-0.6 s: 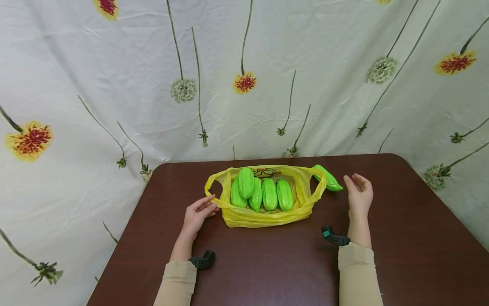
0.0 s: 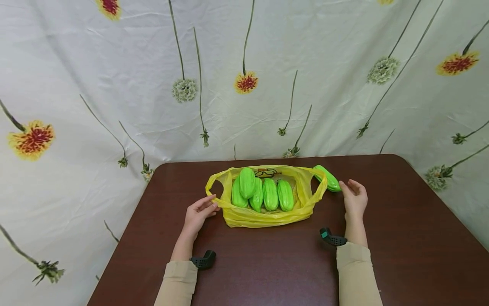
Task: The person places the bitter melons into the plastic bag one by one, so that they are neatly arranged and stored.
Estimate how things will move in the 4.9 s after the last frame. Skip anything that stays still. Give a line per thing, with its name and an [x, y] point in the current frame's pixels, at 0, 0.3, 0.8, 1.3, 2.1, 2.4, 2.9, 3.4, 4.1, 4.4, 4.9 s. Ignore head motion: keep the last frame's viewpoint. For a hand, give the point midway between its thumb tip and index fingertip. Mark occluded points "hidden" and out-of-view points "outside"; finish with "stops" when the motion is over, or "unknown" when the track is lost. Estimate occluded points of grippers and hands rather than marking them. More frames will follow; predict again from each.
green bitter melon: [328, 178] [328, 178] [329, 178] [329, 178] [335, 173] [338, 167] [338, 160] [327, 158] [303, 164] [292, 169] [282, 178]
right hand: [335, 180] [332, 181] [326, 180] [325, 181] [332, 178] [334, 173] [335, 167] [325, 165] [300, 172] [290, 177] [278, 184]

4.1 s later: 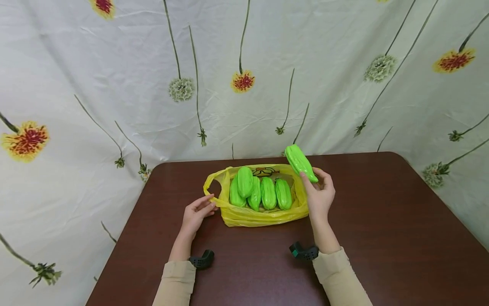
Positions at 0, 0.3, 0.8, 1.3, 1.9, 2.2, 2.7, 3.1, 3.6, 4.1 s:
green bitter melon: [300, 162] [290, 168] [279, 177] [277, 182] stops
right hand: [297, 171] [287, 176] [276, 183] [273, 187] stops

